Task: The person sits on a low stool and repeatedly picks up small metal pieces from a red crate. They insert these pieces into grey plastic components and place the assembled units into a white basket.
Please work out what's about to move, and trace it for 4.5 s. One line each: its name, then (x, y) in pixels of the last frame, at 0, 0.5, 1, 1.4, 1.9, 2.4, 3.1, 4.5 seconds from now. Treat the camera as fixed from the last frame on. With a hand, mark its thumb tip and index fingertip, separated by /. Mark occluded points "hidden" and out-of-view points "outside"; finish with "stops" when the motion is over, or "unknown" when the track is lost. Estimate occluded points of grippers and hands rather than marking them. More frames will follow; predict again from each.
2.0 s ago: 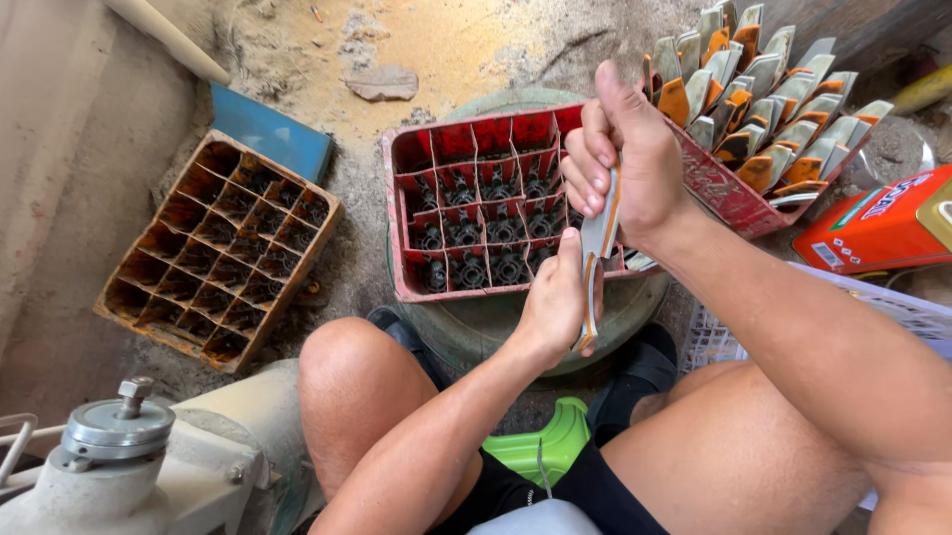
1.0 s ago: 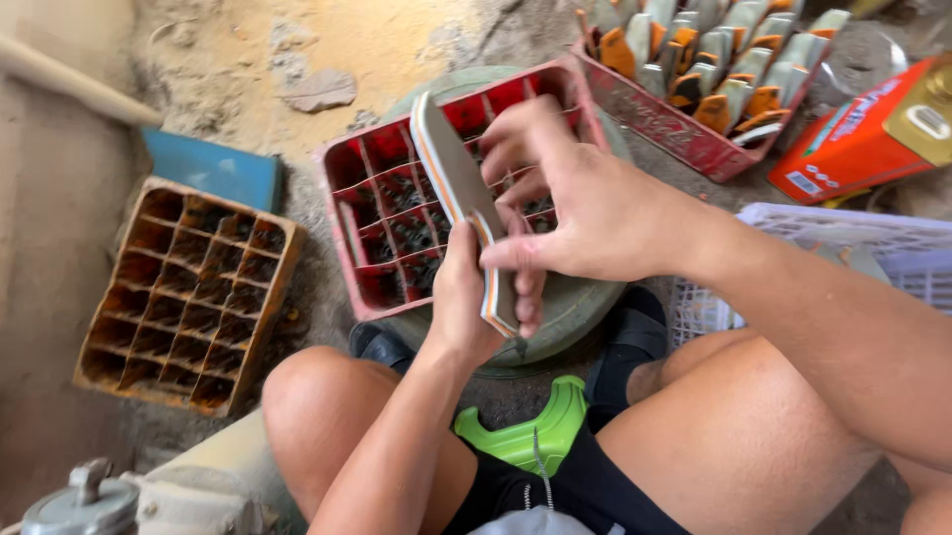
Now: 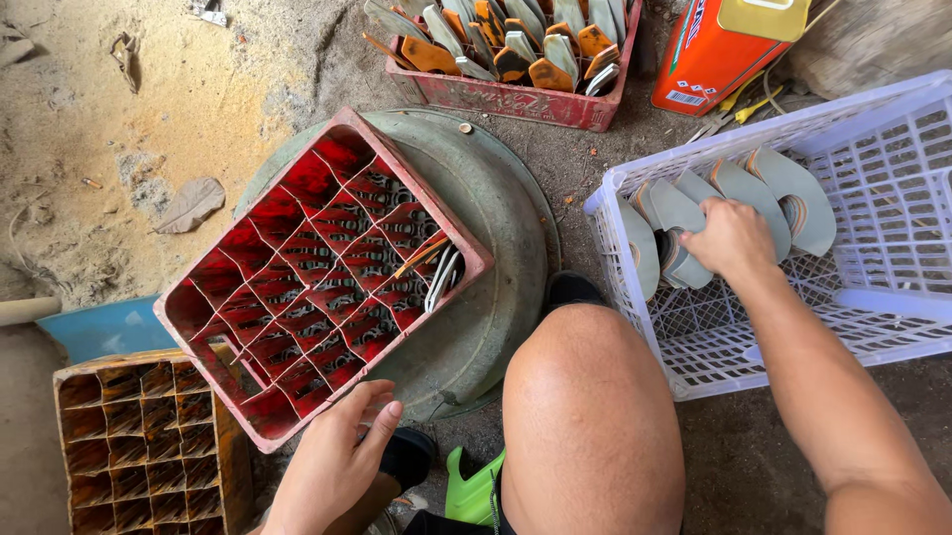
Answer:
curved grey and orange layered stack: (677, 223) (667, 219) (668, 216) (656, 242) (656, 242) (656, 242) (656, 242) hidden
curved flat grey piece: (440, 276) (440, 276) (440, 276) (440, 276) (440, 276) (433, 273) (274, 292) (194, 320)
curved flat orange piece: (421, 254) (421, 254) (421, 254) (421, 254) (421, 254) (421, 254) hidden (361, 438)
left hand: (397, 405)/(390, 385) (399, 408)/(388, 387) (391, 425)/(376, 403) (368, 447)/(347, 429) (356, 441)/(333, 416) (362, 435)/(342, 411) (242, 412)/(211, 397) (182, 443)/(155, 401)
right hand: (682, 239)/(706, 208) (671, 236)/(691, 204) (673, 229)/(699, 202) (449, 262)/(432, 261) (414, 292)/(400, 298) (418, 282)/(398, 285) (252, 298)/(250, 285) outside

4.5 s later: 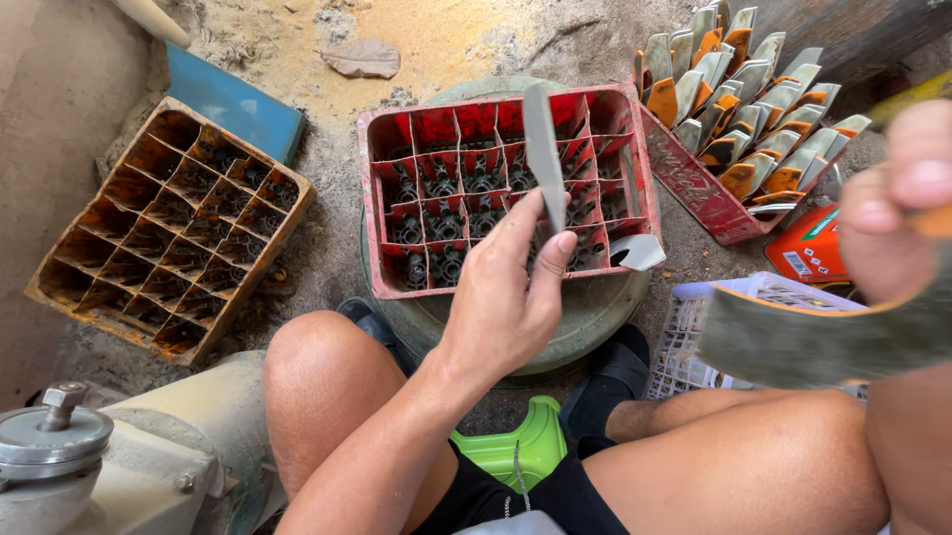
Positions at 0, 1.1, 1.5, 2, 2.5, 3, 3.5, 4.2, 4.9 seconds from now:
curved flat grey piece: (544, 156) (595, 202) (595, 202) (594, 211) (618, 182) (605, 201) (630, 212) (619, 208) (600, 214)
curved flat orange piece: (848, 330) (616, 209) (614, 210) (615, 216) (625, 185) (592, 197) (621, 209) (612, 207) (594, 214)
left hand: (567, 239)/(554, 192) (588, 274)/(585, 226) (590, 275)/(588, 231) (595, 281)/(590, 253) (597, 262)/(575, 226) (598, 252)/(584, 232) (615, 275)/(616, 262) (609, 267)/(613, 259) (597, 259)/(604, 250)
right hand: (920, 141)/(857, 62) (621, 174)/(603, 134) (618, 176)/(599, 137) (612, 180)/(596, 132) (670, 109)/(657, 81) (634, 169)/(640, 110) (634, 176)/(628, 132) (605, 228)/(630, 97) (607, 218)/(618, 94)

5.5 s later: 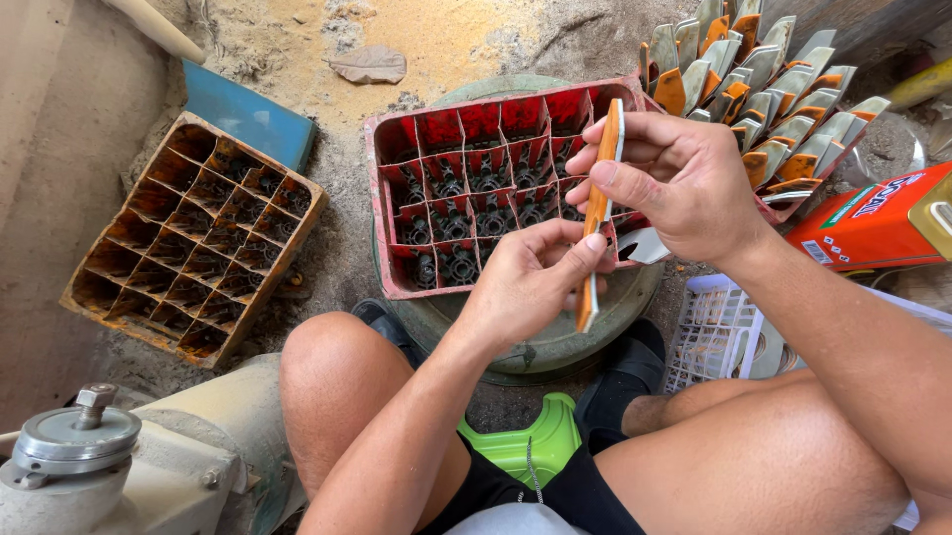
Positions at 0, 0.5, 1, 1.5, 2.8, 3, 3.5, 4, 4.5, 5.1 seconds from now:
curved flat grey piece: (610, 208) (599, 216) (517, 183) (522, 188) (577, 172) (577, 178) (582, 187) (583, 191) (587, 204) (591, 214)
curved flat orange piece: (598, 208) (586, 213) (513, 180) (501, 174) (605, 178) (601, 172) (603, 178) (599, 190) (598, 203) (600, 214)
curved grey piece with stained face: (646, 245) (646, 245) (626, 202) (642, 181) (621, 169) (612, 171) (610, 178) (606, 190) (605, 203) (607, 213)
left hand: (596, 238)/(608, 242) (584, 238)/(601, 230) (525, 200)/(533, 183) (532, 206)/(550, 200) (569, 228)/(555, 177) (571, 233)/(554, 183) (575, 239)/(558, 192) (581, 239)/(577, 213) (588, 241)/(590, 238) (594, 252)/(599, 248)
right hand: (602, 174)/(587, 136) (648, 238)/(610, 168) (636, 198)/(619, 172) (635, 149)/(624, 110) (614, 202)/(602, 113) (601, 195)/(585, 127) (600, 180)/(585, 126) (595, 175)/(580, 131) (587, 239)/(594, 82) (583, 227)/(580, 110)

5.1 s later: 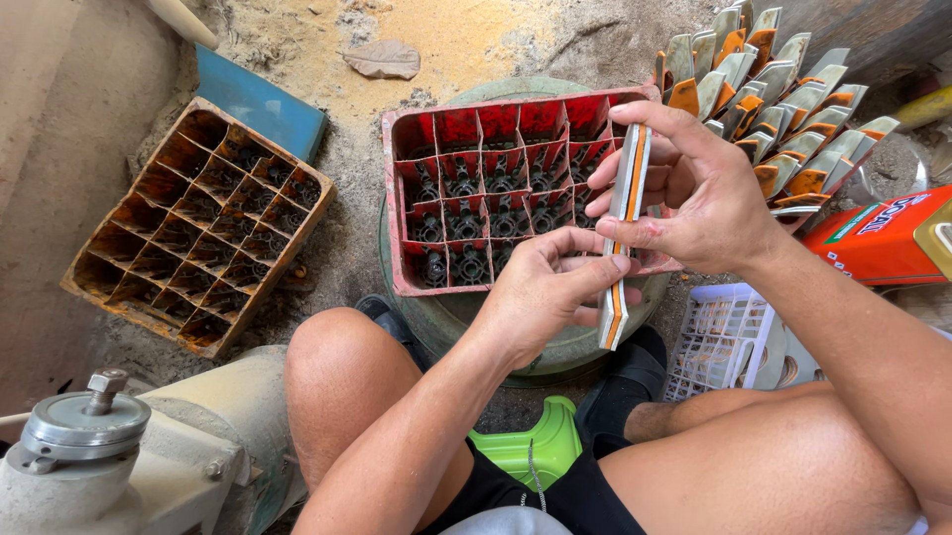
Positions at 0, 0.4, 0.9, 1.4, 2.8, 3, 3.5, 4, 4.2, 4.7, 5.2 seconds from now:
curved flat grey piece: (619, 223) (620, 222) (633, 222) (633, 236) (578, 200) (574, 204) (600, 269) (927, 261) (914, 386) (795, 377) (791, 372)
curved flat orange piece: (628, 223) (629, 222) (648, 222) (641, 236) hidden hidden (612, 274) (934, 263) (904, 380) (786, 391) (781, 389)
curved grey piece with stained face: (635, 223) (636, 222) (655, 222) (649, 236) hidden hidden (619, 276) (943, 266) (898, 378) (786, 394) (781, 392)
left hand: (620, 261)/(622, 257) (628, 270)/(636, 268) (587, 231)/(631, 269) (600, 227)/(631, 290) (505, 191)/(573, 243) (494, 202)/(569, 249) (544, 229)/(603, 253) (610, 305)/(615, 320) (591, 332)/(580, 341) (593, 339)/(570, 339) (586, 346)/(559, 341)
right hand: (610, 235)/(615, 118) (610, 235)/(617, 117) (614, 245)/(631, 116) (694, 63)/(647, 176) (653, 14)/(593, 129) (679, 60)/(554, 113) (615, 325)/(586, 238) (933, 323)/(947, 262) (900, 391)/(918, 382) (795, 396)/(821, 396) (788, 392)/(813, 391)

